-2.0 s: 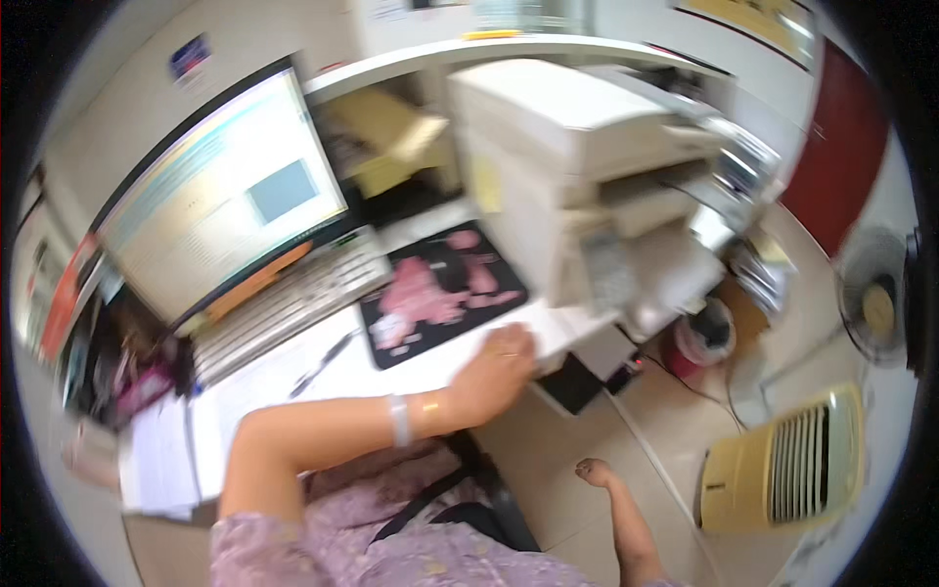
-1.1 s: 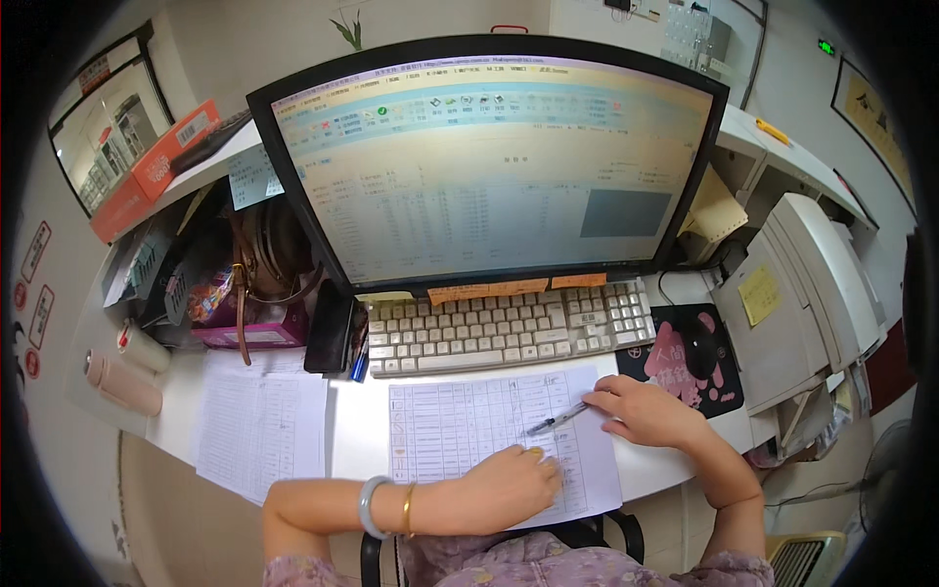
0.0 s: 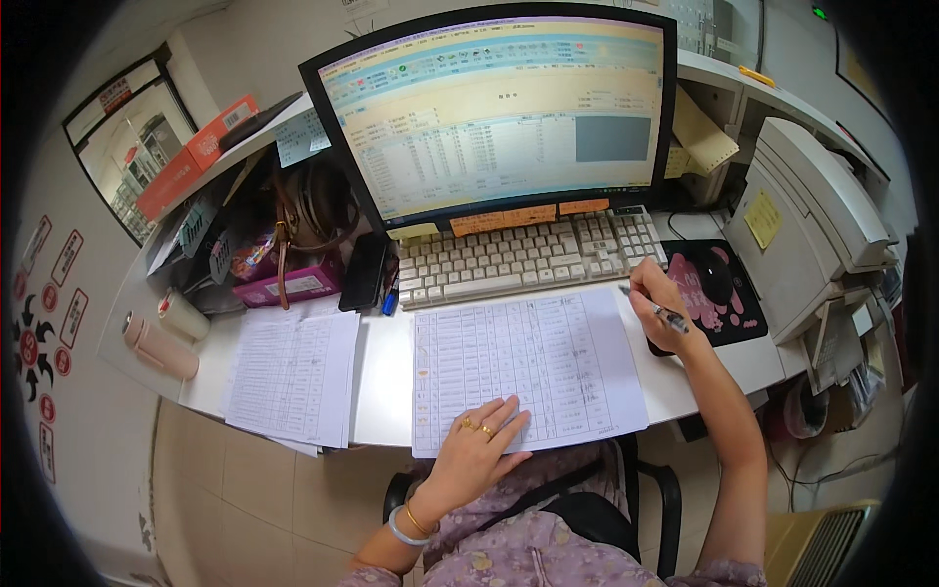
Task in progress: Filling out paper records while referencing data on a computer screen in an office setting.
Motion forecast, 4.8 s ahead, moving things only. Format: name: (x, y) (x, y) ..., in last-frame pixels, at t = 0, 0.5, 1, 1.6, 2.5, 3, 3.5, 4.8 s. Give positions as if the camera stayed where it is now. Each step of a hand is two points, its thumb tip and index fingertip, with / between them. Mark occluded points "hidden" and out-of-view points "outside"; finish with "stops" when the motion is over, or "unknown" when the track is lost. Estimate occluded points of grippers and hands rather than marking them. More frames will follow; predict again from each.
clear and black pen: (656, 310) (663, 310) (682, 316) (674, 310) (673, 309) (672, 311) (691, 282) (685, 274)
left hand: (520, 456)/(522, 417) (520, 463)/(521, 424) (524, 464)/(526, 421) (503, 459)/(506, 425) (500, 455)/(507, 422) (519, 436)/(508, 382) (521, 418)/(511, 371) (512, 425)/(513, 374)
right hand: (627, 298)/(631, 291) (634, 295)/(622, 302) (637, 287)/(631, 290) (632, 273)/(632, 286) (629, 276)/(630, 289) (634, 272)/(634, 276) (662, 250)/(664, 238) (656, 244)/(655, 234)

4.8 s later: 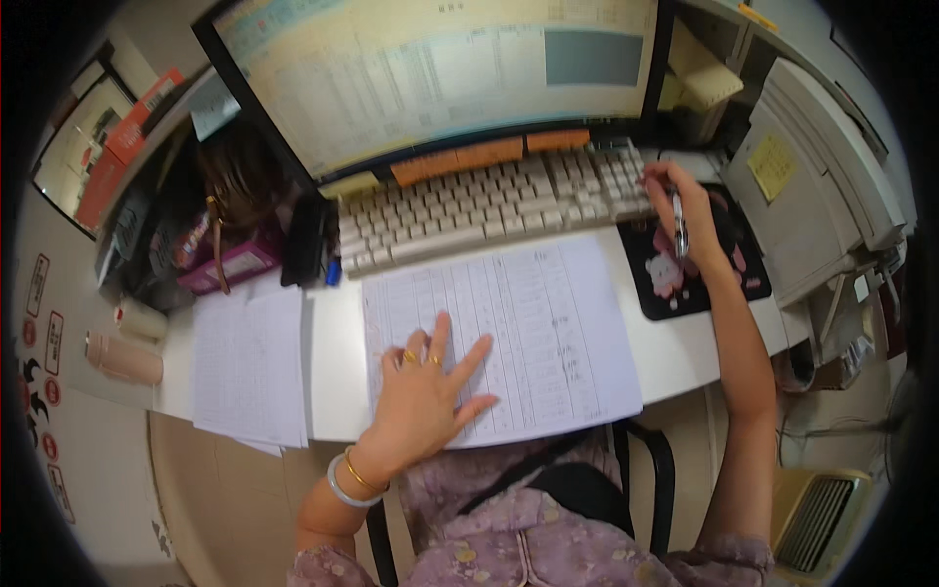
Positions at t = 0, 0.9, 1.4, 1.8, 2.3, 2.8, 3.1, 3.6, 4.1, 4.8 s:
clear and black pen: (679, 220) (667, 221) (667, 217) (630, 243) (628, 245) (643, 238) (650, 238) (660, 233) (678, 221) (658, 238)
left hand: (484, 402)/(481, 342) (469, 415)/(470, 358) (471, 399)/(476, 356) (471, 402)/(475, 358) (475, 400)/(480, 355) (479, 398)/(482, 353) (481, 399)/(484, 354) (483, 398)/(486, 352) (475, 400)/(477, 354) (467, 410)/(471, 363)
right hand: (645, 184)/(644, 173) (642, 175)/(644, 177) (647, 181)/(653, 181) (595, 213)/(600, 200) (591, 226)/(591, 203) (608, 205)/(607, 192) (616, 208)/(617, 195) (627, 199)/(628, 190) (659, 193)/(658, 188) (642, 207)/(639, 198)

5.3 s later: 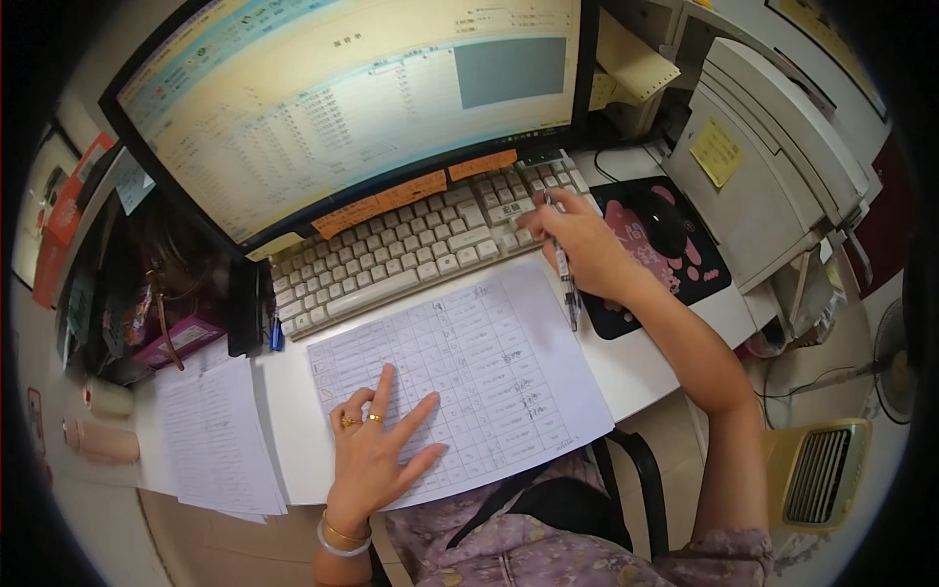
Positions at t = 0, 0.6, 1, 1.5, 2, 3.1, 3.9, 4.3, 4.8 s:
clear and black pen: (565, 270) (612, 238) (613, 235) (617, 229) (621, 222) (574, 231) (564, 188) (608, 364) (601, 402)
printed record sheet with many handwritten notes: (455, 384) (455, 384) (454, 387) (441, 384) (333, 419) (226, 440) (227, 445) (232, 448) (224, 442)
printed record sheet with orange pictures: hidden hidden hidden (571, 420) (571, 420) (338, 237) (366, 215) (378, 268) (426, 412)
left hand: (434, 450)/(426, 404) (460, 495)/(452, 458) (427, 488)/(436, 482) (425, 492)/(432, 484) (211, 481)/(214, 474) (222, 497)/(219, 475) (230, 500)/(229, 484) (231, 506)/(229, 483) (217, 511)/(212, 486)
right hand: (546, 241)/(539, 232) (584, 205)/(579, 193) (586, 201)/(584, 189) (587, 195)/(587, 184) (586, 194)/(586, 178) (505, 246)/(496, 172) (502, 179)/(514, 164) (554, 329)/(563, 281) (582, 400)/(548, 394)

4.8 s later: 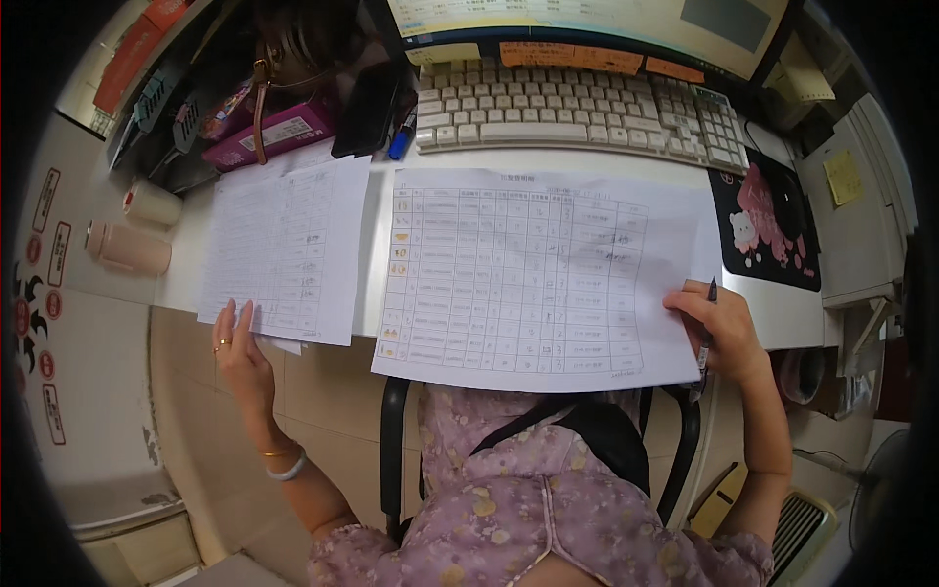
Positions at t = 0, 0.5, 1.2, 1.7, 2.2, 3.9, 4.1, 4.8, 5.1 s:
clear and black pen: (707, 332) (715, 328) (722, 334) (697, 321) (692, 318) (749, 205) stops
printed record sheet with orange pictures: (534, 279) (549, 279) (563, 274) (554, 259) (562, 251) stops
left hand: (239, 337)/(246, 306) (439, 383)/(451, 365) (468, 371)/(490, 362) (482, 370)/(494, 347) (538, 386)/(571, 347) (550, 390)/(576, 347) (550, 387)/(576, 347) stops
right hand: (683, 326)/(671, 300) (690, 323)/(680, 298) (683, 377)/(696, 285) (659, 360)/(672, 272) (656, 350)/(672, 272) (724, 154)/(731, 152) stops

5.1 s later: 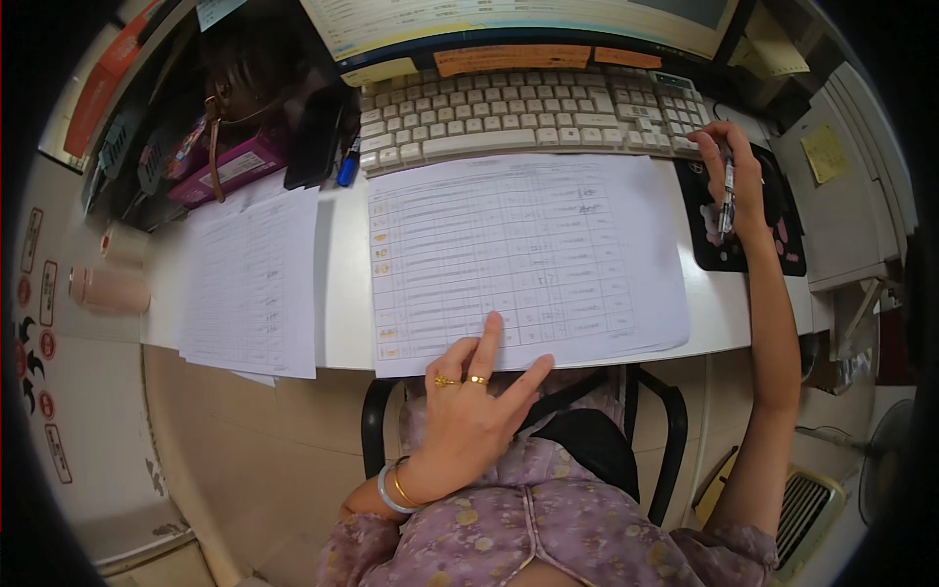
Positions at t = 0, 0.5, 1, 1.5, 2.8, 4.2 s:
clear and black pen: (728, 189) (721, 187) (686, 196) (708, 197) (688, 172) (692, 193)
left hand: (520, 396)/(545, 360) (510, 400)/(534, 362) (513, 398)/(535, 359) (521, 398)/(545, 359) (514, 393)/(528, 341) (523, 384)/(535, 336)
right hand: (694, 137)/(700, 133) (699, 134)/(703, 133) (654, 154)/(656, 133) (676, 152)/(685, 142) (665, 135)/(676, 120) (659, 141)/(666, 133)

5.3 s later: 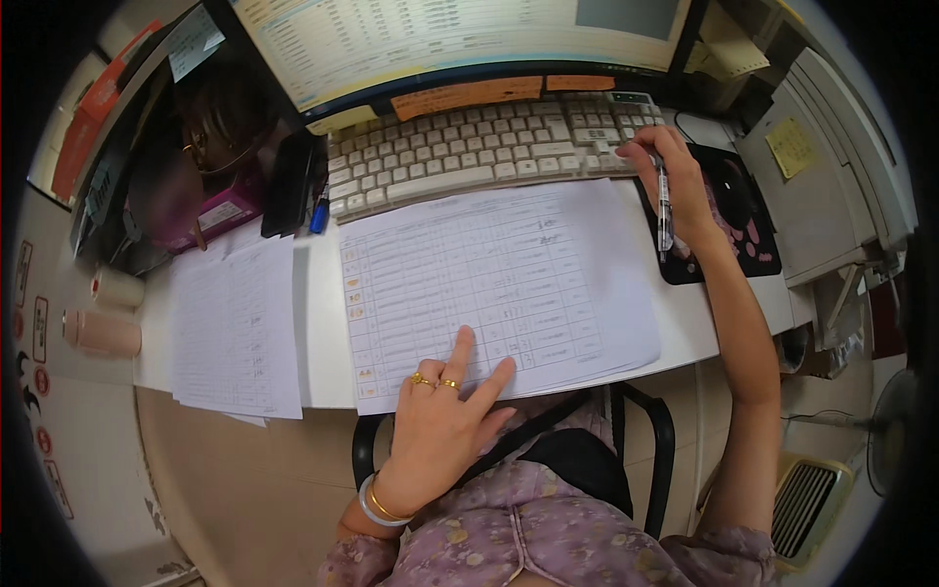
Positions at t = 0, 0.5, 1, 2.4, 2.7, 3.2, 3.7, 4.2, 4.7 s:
clear and black pen: (663, 203) (659, 173) (669, 185) (662, 202) (666, 204) (664, 206) (691, 181) (678, 189) (652, 203)
left hand: (496, 413)/(508, 365) (491, 413)/(501, 363) (489, 411)/(499, 362) (498, 412)/(513, 361) (497, 414)/(511, 360) (499, 412)/(500, 342) (491, 411)/(478, 345) stops
right hand: (628, 148)/(634, 143) (635, 132)/(641, 127) (644, 136)/(656, 140) (621, 158)/(629, 150) (622, 156)/(630, 151) (622, 158)/(629, 150) (660, 132)/(665, 143) (647, 137)/(656, 140) (618, 156)/(628, 152)

